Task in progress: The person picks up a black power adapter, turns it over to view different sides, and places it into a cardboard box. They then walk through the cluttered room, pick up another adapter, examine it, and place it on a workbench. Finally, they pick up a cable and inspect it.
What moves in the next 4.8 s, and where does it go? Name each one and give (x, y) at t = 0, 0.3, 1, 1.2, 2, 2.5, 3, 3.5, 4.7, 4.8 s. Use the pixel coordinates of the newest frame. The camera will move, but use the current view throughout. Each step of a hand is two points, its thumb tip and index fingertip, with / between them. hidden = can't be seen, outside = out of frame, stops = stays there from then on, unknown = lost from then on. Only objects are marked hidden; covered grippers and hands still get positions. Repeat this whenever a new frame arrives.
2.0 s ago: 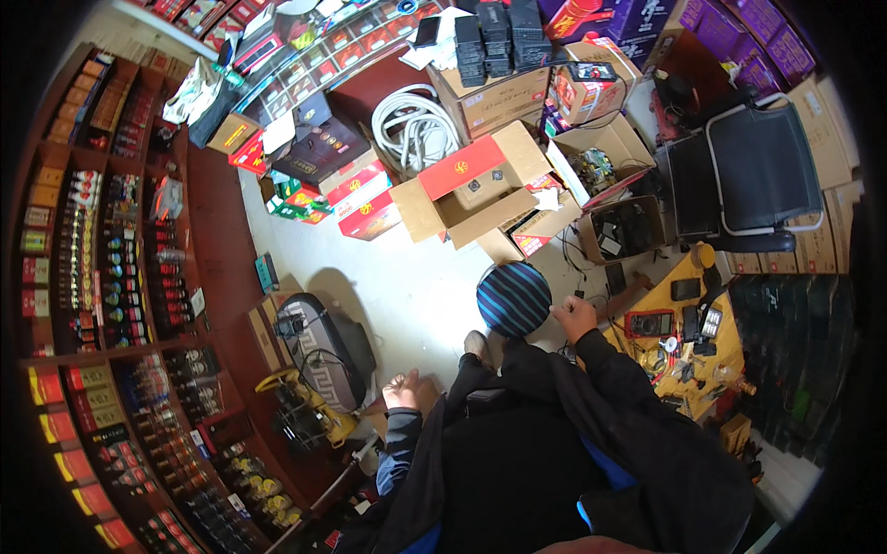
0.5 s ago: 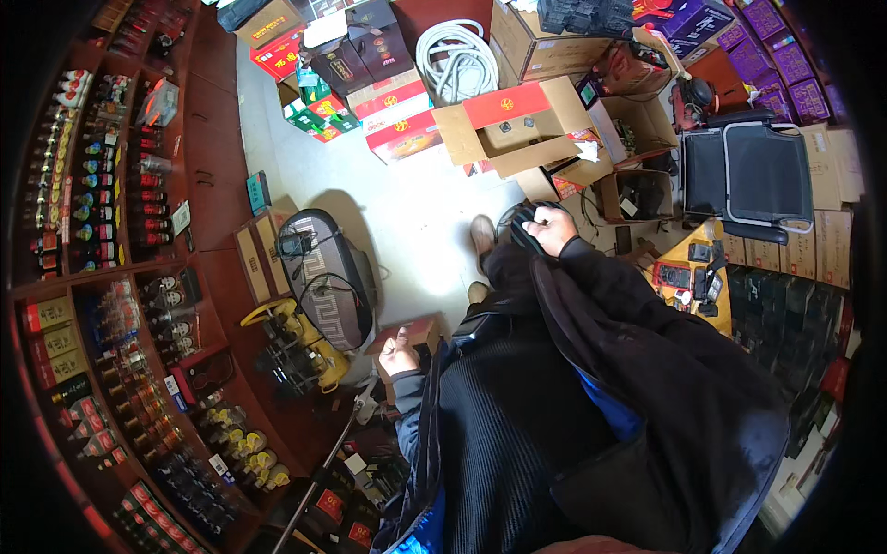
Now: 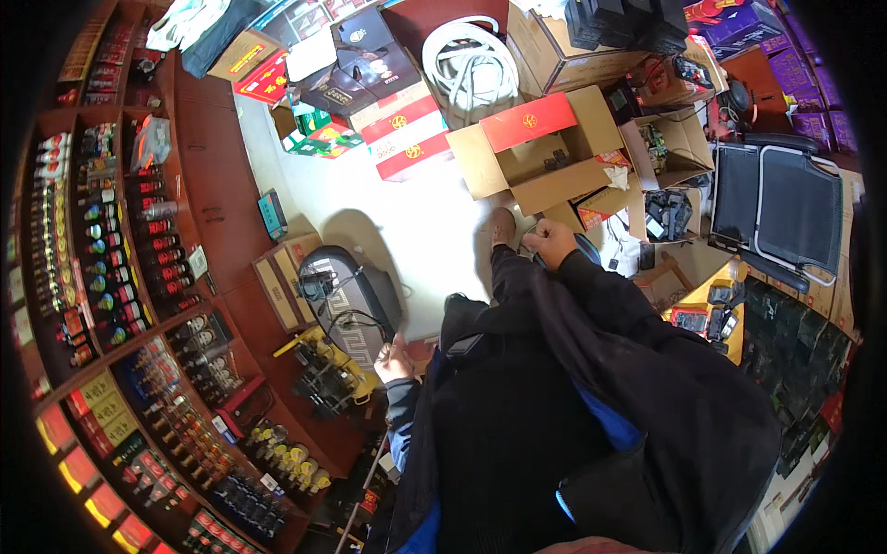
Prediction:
open cardboard box with red flaps: (538, 150) (538, 150) (538, 150) (538, 150) (520, 154) (415, 165) (328, 213) (223, 265) (276, 298) (281, 303)
left hand: (395, 333)/(395, 355) (397, 289)/(399, 308) (397, 211)/(394, 219) (428, 195)/(418, 196) (428, 190)/(425, 200) (350, 277)/(361, 274) (331, 320)/(340, 324) (228, 353)/(235, 347) (304, 350)/(312, 358) (312, 349)/(327, 357)
right hand: (527, 233)/(541, 237) (547, 208)/(561, 216) (551, 229)/(562, 240) (561, 227)/(566, 236) (535, 222)/(536, 223) (462, 220)/(470, 228) (367, 192)/(370, 189) (236, 232)/(249, 232) (266, 325)/(279, 318) (248, 320)/(255, 314)

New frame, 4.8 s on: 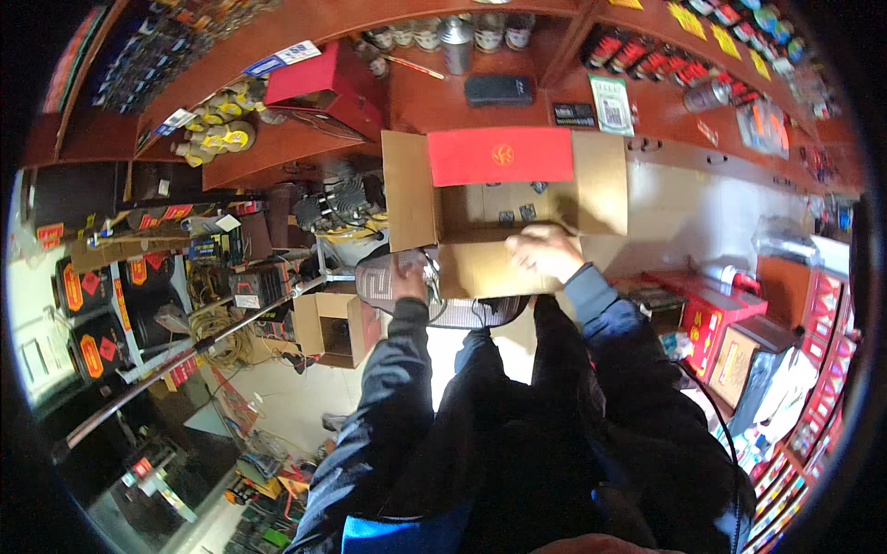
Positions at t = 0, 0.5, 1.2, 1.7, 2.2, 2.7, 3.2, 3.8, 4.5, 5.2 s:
open cardboard box with red flaps: (503, 204) (503, 204) (503, 204) (503, 204) (503, 204) (515, 211) (505, 195) (484, 204) (472, 244) (472, 244)
black power adapter without cables: (499, 90) (489, 93) (505, 215) (508, 229) (478, 242) (478, 242) (478, 242) (478, 242) hidden hidden
black power adapter with attached cables: (494, 288) (494, 288) (494, 288) (494, 288) (494, 288) (494, 288) (494, 288) (494, 288) (492, 284) (493, 426)
left hand: (419, 258)/(399, 256) (487, 390)/(475, 389) (523, 335)/(518, 329) (524, 412)/(521, 406) (558, 389)/(557, 385) (558, 284)/(546, 280) (571, 227)/(569, 230) (572, 241)/(553, 235) (579, 295)/(554, 290) (518, 442)/(494, 427)
right hand: (511, 239)/(512, 239) (511, 114)/(502, 82) (538, 204)/(513, 209) (501, 215)/(511, 206) (547, 241)/(567, 239) (617, 211)/(614, 212) (607, 191)/(603, 179) (529, 198)/(530, 191) (504, 278)/(476, 275) (493, 434)/(480, 427)

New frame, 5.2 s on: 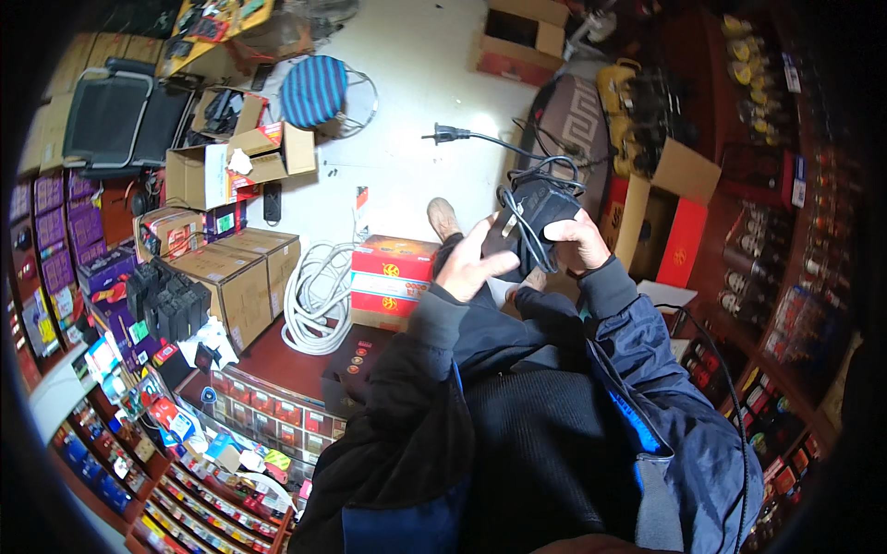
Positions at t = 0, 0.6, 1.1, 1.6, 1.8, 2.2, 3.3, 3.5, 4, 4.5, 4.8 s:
black power adapter with attached cables: (534, 222) (301, 178) (245, 145) (255, 27) (253, 41) (236, 127) (179, 229) (172, 235) (171, 268) (149, 267) (148, 260)
left hand: (508, 257)/(502, 216) (321, 228)/(260, 205) (270, 186)/(178, 178) (315, 149)/(262, 125) (284, 202)/(272, 185) (254, 158)/(243, 143) (194, 234)/(149, 243) (172, 250)/(142, 249) (151, 321)/(146, 280) (127, 323)/(127, 276) (125, 308)/(127, 277)
right hand: (550, 228)/(534, 204) (348, 145)/(343, 113) (241, 125)/(243, 100) outside (267, 8)/(264, 22) (245, 92)/(240, 123) (337, 178)/(310, 169) (290, 161)/(248, 120) (262, 204)/(242, 190) (262, 189)/(239, 175) (249, 178)/(239, 179)

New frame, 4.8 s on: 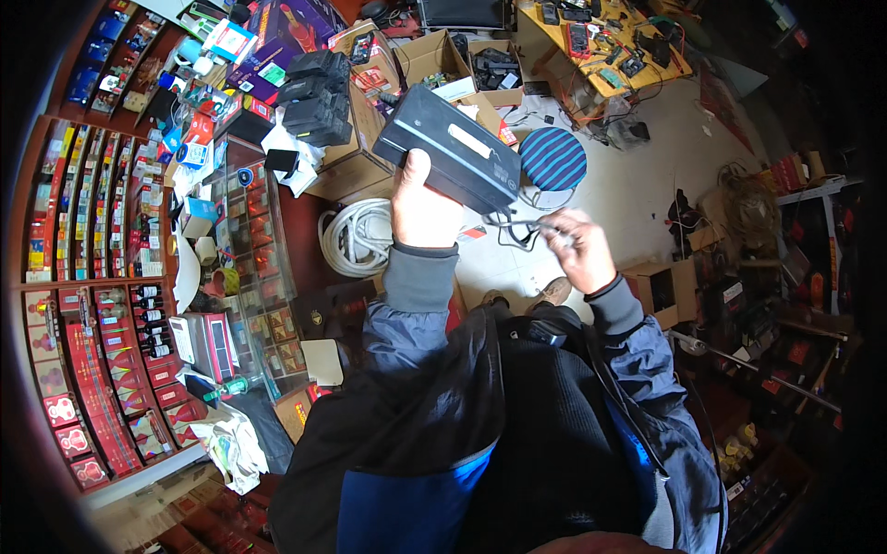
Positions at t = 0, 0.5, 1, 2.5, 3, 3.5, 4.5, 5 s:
black power adapter with attached cables: (448, 150) (412, 118) (508, 193) (594, 249) (598, 258) (594, 255) (498, 244) (510, 236)
left hand: (412, 151)/(420, 125) (357, 117)/(384, 92) (501, 176)/(498, 151) (578, 286)/(568, 224) (581, 287)/(571, 228) (574, 282)/(570, 229) (439, 212)/(499, 202) (446, 212)/(502, 199)
right hand: (548, 238)/(543, 228) (513, 285)/(507, 267) (545, 250)/(565, 178) (630, 257)/(582, 237) (632, 253)/(580, 239) (631, 251)/(580, 236) (504, 311)/(538, 232) (515, 301)/(538, 243)

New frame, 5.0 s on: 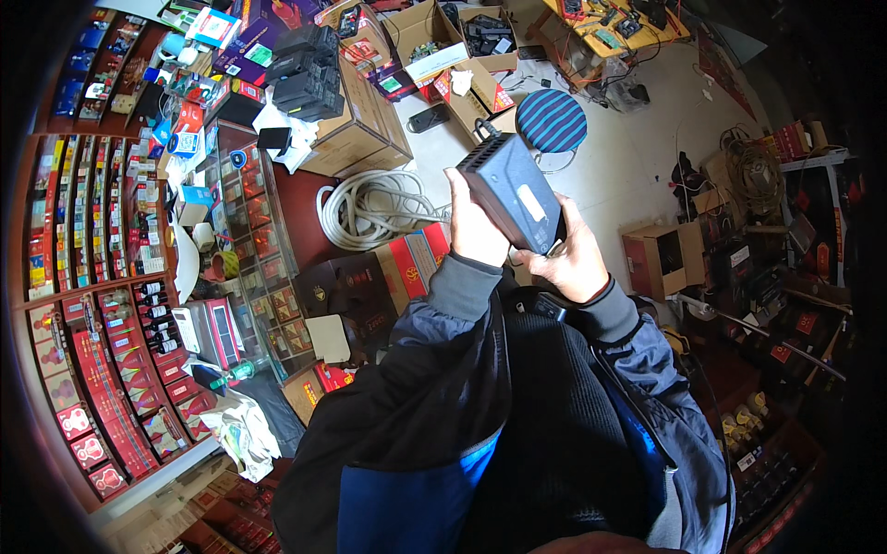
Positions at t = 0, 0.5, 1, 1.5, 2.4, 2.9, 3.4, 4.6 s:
black power adapter with attached cables: (513, 191) (558, 205) (539, 175) (470, 146) (458, 130) (463, 121) (374, 86) (491, 157)
left hand: (445, 169)/(503, 154) (542, 214)/(540, 161) (565, 226)/(554, 194) (508, 190)/(495, 112) (448, 164)/(454, 112) (438, 138)/(460, 127) (405, 112)/(378, 90) (479, 167)/(501, 155)
right hand: (523, 258)/(543, 197) (539, 257)/(549, 201) (542, 237)/(563, 183) (544, 179)/(524, 184) (613, 129)/(618, 114) (506, 182)/(505, 187) (507, 231)/(505, 227) (530, 216)/(523, 176)

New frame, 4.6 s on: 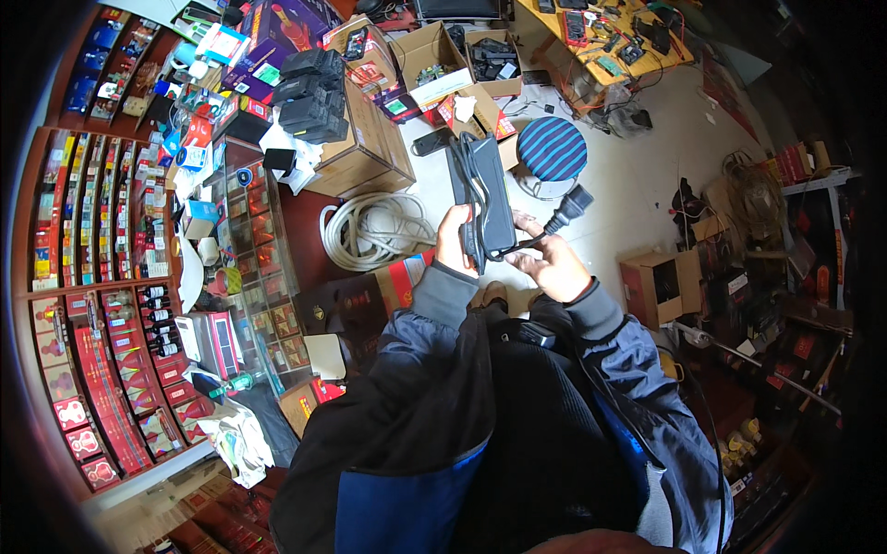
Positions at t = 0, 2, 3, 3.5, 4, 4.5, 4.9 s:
black power adapter with attached cables: (481, 197) (535, 240) (534, 226) (534, 202) (501, 127) (477, 77) (441, 71)
left hand: (469, 206)/(491, 194) (535, 303)/(521, 226) (538, 256)/(524, 210) (543, 223)/(534, 202) (510, 133)/(504, 130) (480, 81)/(478, 87) (443, 68)/(446, 71)
right hand: (516, 255)/(512, 215) (513, 291)/(553, 204) (535, 268)/(551, 183) (545, 234)/(546, 181) (502, 143)/(516, 117) (482, 87)/(488, 70) (452, 86)/(454, 60)

